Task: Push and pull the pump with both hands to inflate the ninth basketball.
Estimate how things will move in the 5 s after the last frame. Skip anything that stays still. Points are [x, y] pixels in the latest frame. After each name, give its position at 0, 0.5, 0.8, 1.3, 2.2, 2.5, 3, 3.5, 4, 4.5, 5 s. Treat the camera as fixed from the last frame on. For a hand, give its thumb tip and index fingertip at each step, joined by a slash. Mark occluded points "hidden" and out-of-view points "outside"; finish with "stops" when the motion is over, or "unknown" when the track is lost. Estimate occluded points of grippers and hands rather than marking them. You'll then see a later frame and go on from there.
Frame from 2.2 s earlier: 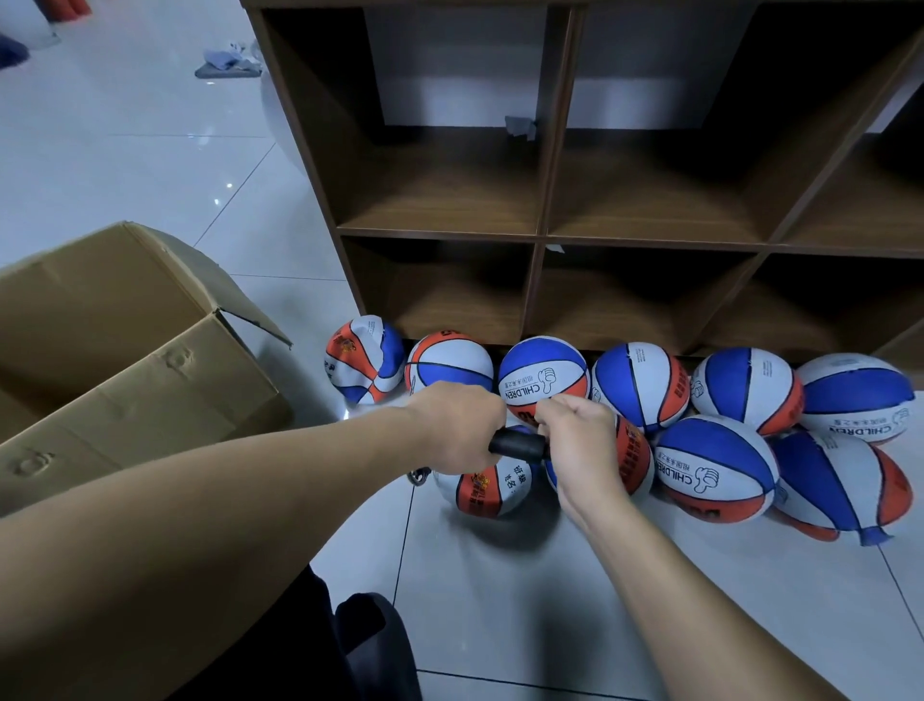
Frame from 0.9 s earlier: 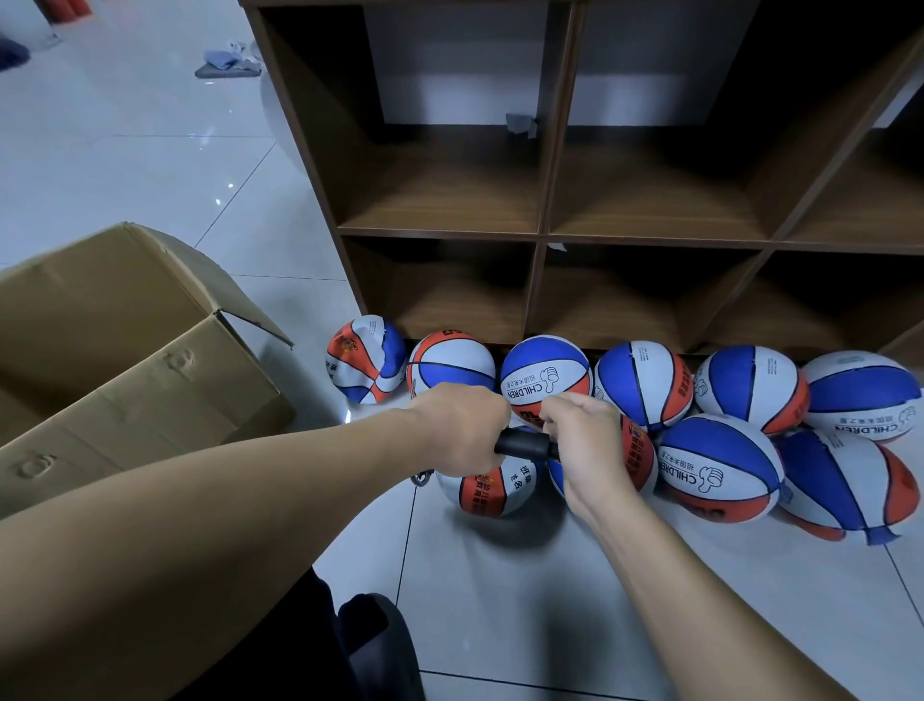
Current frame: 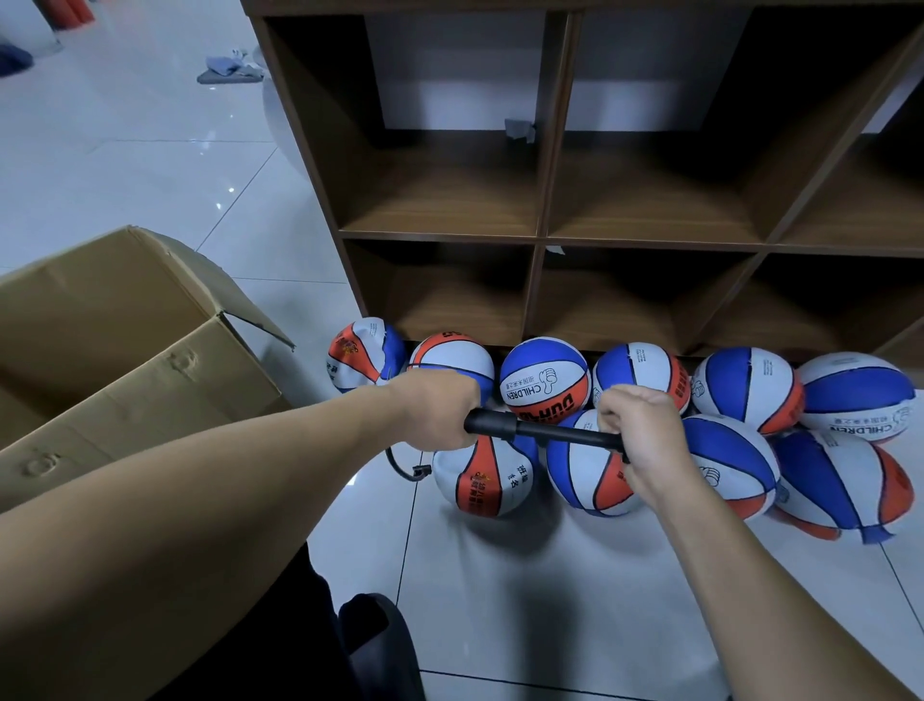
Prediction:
black hand pump with hose: [491, 422] [500, 442] [503, 445] [490, 424] [505, 444] [503, 440] [483, 425] [495, 431] [502, 439] [490, 425] [490, 423]
left hand: [468, 427]/[450, 426] [482, 442]/[466, 441] [493, 445]/[474, 443] [465, 426]/[445, 425] [491, 442]/[474, 442] [490, 442]/[473, 441] [456, 433]/[437, 429] [480, 433]/[459, 435] [491, 439]/[474, 439] [466, 430]/[446, 428] [473, 423]/[451, 423]
right hand: [599, 411]/[634, 415] [543, 421]/[573, 433] [538, 421]/[561, 437] [592, 419]/[622, 427] [540, 423]/[564, 435] [541, 418]/[564, 435] [604, 417]/[642, 424] [568, 402]/[602, 414] [536, 412]/[561, 424] [574, 405]/[605, 418] [565, 405]/[606, 413]

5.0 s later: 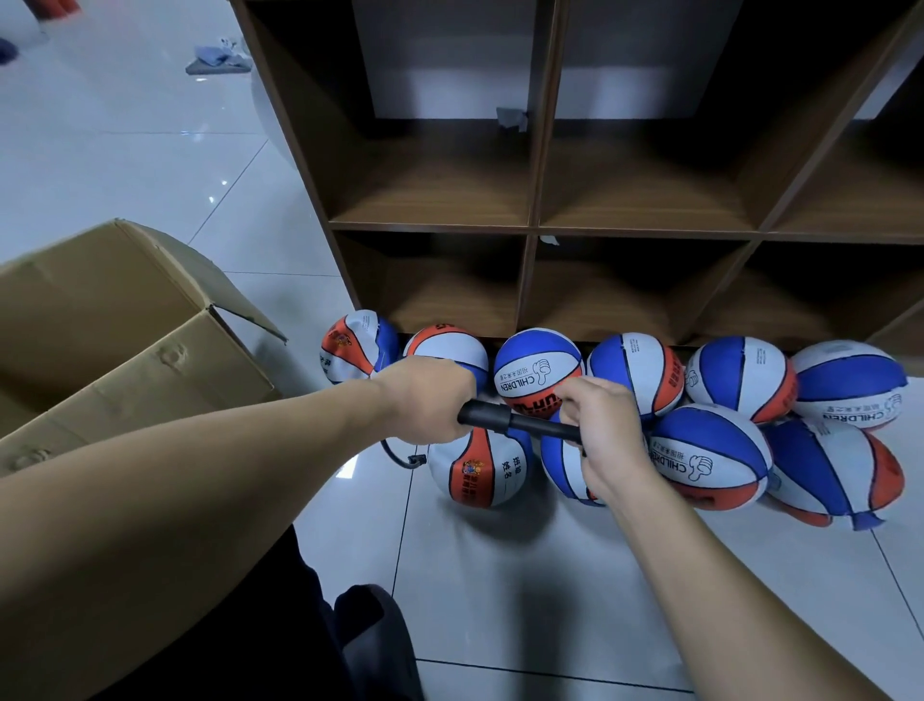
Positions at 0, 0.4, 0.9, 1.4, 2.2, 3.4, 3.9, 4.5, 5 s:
black hand pump with hose: [482, 413] [495, 424] [495, 421] [488, 414] [501, 433] [493, 435] [488, 447] [480, 430] [486, 444]
left hand: [465, 414]/[443, 414] [480, 420]/[468, 422] [478, 417]/[466, 422] [460, 409]/[448, 414] [488, 427]/[475, 427] [481, 437]/[461, 434] [477, 446]/[456, 446] [458, 436]/[437, 432] [473, 445]/[451, 444]
right hand: [557, 395]/[598, 402] [534, 398]/[566, 410] [542, 407]/[570, 416] [583, 396]/[625, 405] [540, 406]/[572, 418] [547, 412]/[578, 419] [518, 422]/[539, 437] [585, 419]/[616, 427] [539, 421]/[566, 428]

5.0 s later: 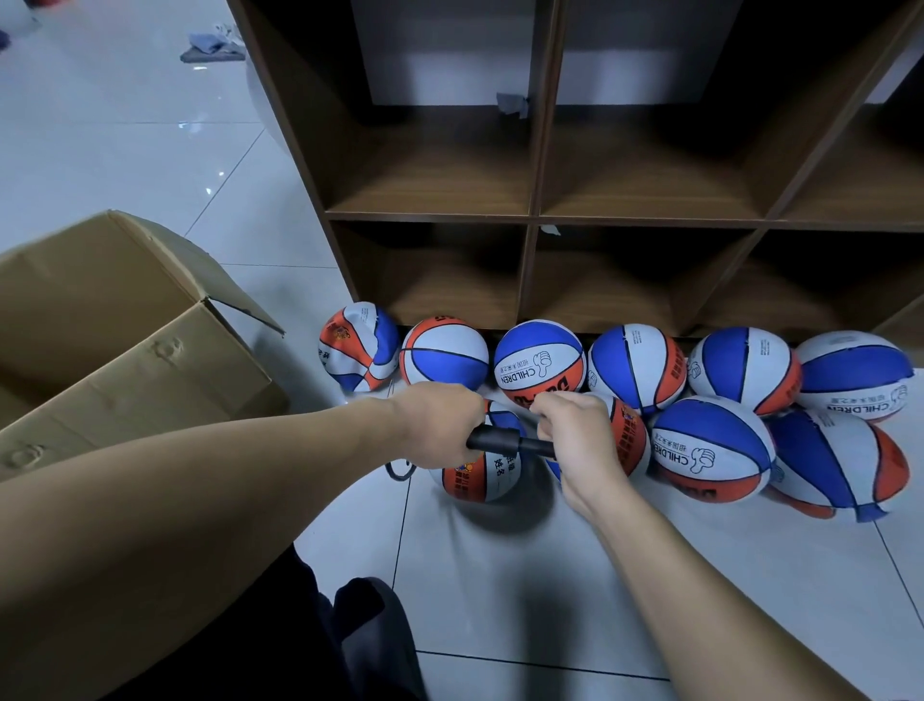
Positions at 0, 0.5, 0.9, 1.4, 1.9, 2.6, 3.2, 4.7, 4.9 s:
black hand pump with hose: [485, 438] [488, 441] [479, 427] [480, 438] [497, 446] [473, 417] [488, 423] [479, 428] [482, 431]
left hand: [472, 439]/[449, 438] [482, 441]/[456, 441] [460, 436]/[437, 430] [466, 446]/[439, 437] [493, 448]/[467, 447] [453, 424]/[430, 419] [478, 424]/[453, 423] [469, 434]/[441, 431] [475, 431]/[452, 431]
right hand: [538, 414]/[567, 421] [520, 411]/[546, 429] [572, 410]/[602, 421] [553, 415]/[593, 423] [522, 400]/[560, 419] [571, 391]/[610, 413] [551, 388]/[591, 405] [548, 406]/[575, 423] [527, 406]/[559, 426]

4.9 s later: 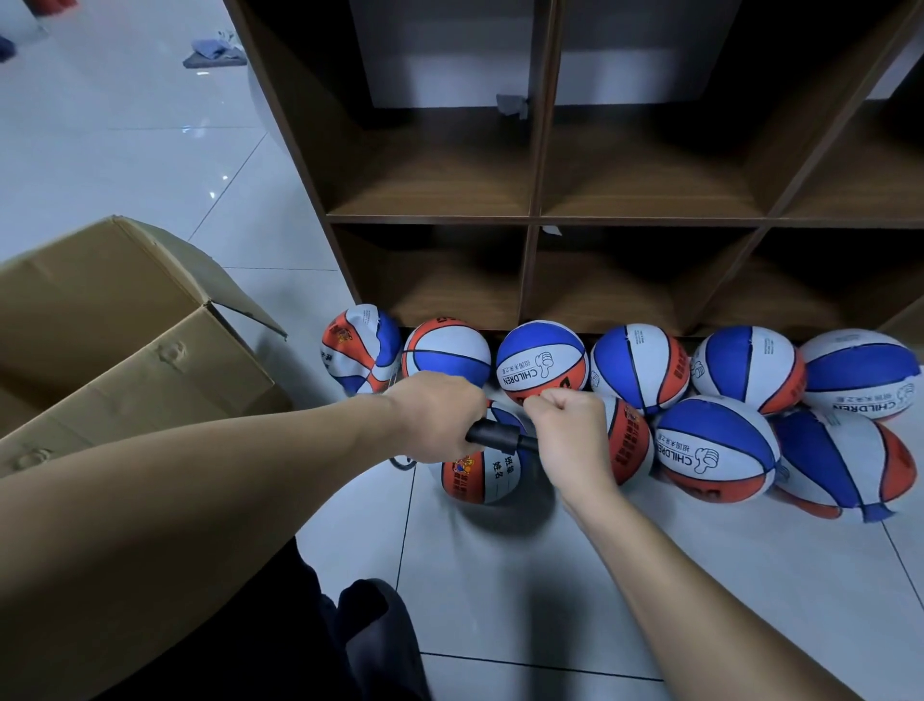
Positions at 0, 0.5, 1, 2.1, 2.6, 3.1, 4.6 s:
black hand pump with hose: [484, 432] [490, 428] [475, 422] [494, 436] [474, 416] [478, 423] [478, 416]
left hand: [477, 432]/[453, 432] [490, 434]/[466, 432] [454, 426]/[432, 423] [495, 441]/[470, 438] [452, 421]/[430, 416] [478, 434]/[447, 429] [472, 424]/[441, 418]
right hand: [528, 407]/[560, 427] [525, 407]/[552, 419] [586, 418]/[612, 427] [526, 410]/[554, 427] [595, 408]/[626, 414] [550, 395]/[576, 411] [559, 392]/[597, 398]

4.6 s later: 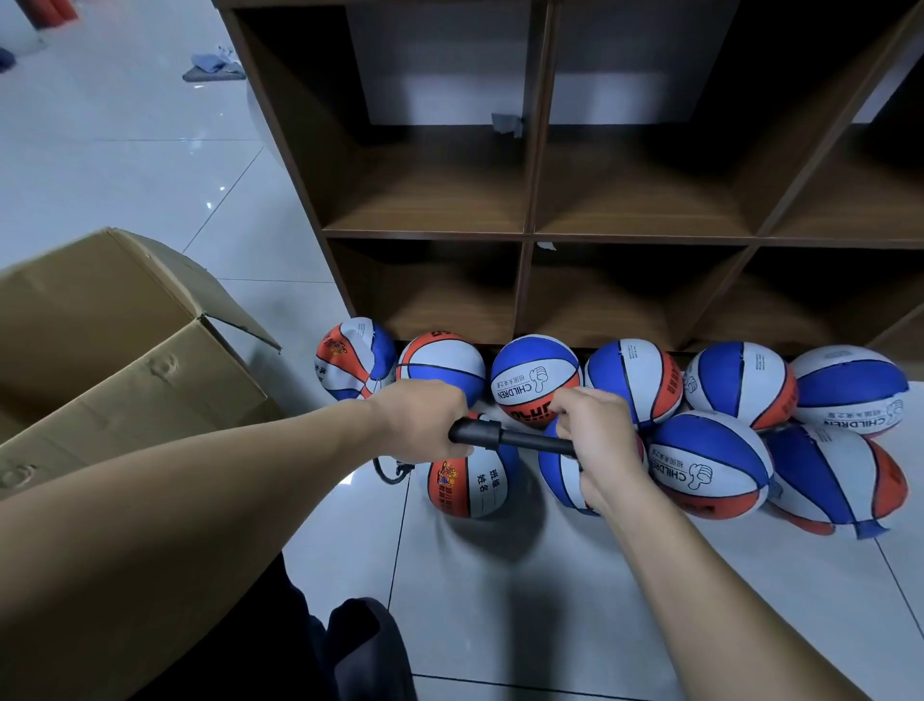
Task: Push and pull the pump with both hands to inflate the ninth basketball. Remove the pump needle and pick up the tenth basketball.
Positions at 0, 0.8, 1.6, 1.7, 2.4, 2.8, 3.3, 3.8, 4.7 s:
black hand pump with hose: [472, 432] [487, 441] [478, 427] [477, 426] [462, 413] [399, 412] [368, 439] [411, 453] [287, 325]
blue, white and orange basketball: [469, 470] [469, 470] [469, 470] [469, 470] [469, 470] [467, 497] [443, 496] [457, 506] [424, 492]
left hand: [467, 440]/[435, 435] [493, 449]/[464, 445] [471, 441]/[440, 435] [475, 437]/[444, 431] [470, 429]/[440, 425] [402, 430]/[377, 429] [379, 459]/[359, 469] [422, 487]/[409, 479] [301, 359]/[275, 353]
right hand: [554, 409]/[591, 415] [524, 415]/[555, 424] [570, 396]/[605, 408] [555, 396]/[587, 411] [499, 366]/[523, 391] [430, 470]/[432, 420] [405, 525]/[441, 440] [418, 524]/[449, 442] [392, 539]/[412, 427]

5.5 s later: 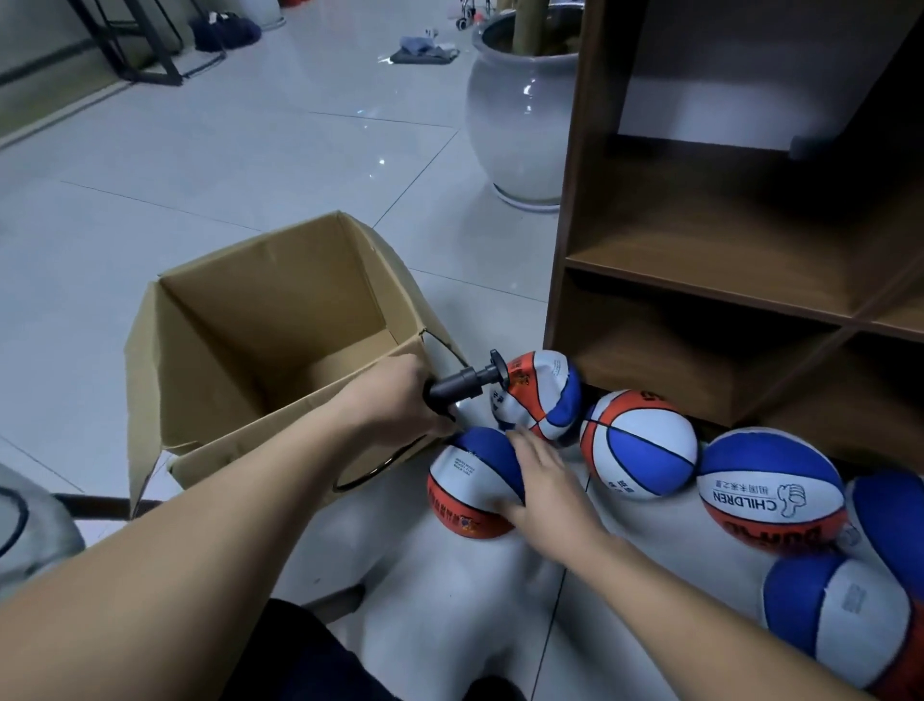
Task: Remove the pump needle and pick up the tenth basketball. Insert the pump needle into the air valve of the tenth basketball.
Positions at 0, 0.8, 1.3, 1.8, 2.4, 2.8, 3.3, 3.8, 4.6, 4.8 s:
black hand pump with hose: [440, 393] [458, 390] [561, 357] [829, 479] [848, 502] [834, 497] [851, 527] [847, 556] [738, 529] [732, 536]
deflated blue, white and orange basketball: [536, 395] [532, 399] [659, 431] [889, 624] [908, 656] [878, 638] [887, 647] [877, 662] [689, 696] [668, 700]
left hand: [451, 426]/[426, 416] [467, 420]/[445, 415] [593, 392]/[573, 398] [861, 531]/[834, 512] [893, 561]/[862, 536] [866, 548]/[836, 518] [848, 562]/[843, 548] [837, 598]/[820, 580] [741, 568]/[703, 540] [739, 572]/[692, 547]
right hand: [488, 496]/[513, 426] [541, 391]/[557, 374] [649, 416]/[707, 386] [858, 567]/[899, 550] [865, 570]/outside [847, 565]/[920, 603] [833, 578]/[909, 618] [795, 598]/[812, 580] [705, 698]/[709, 683] [719, 660]/[732, 659]

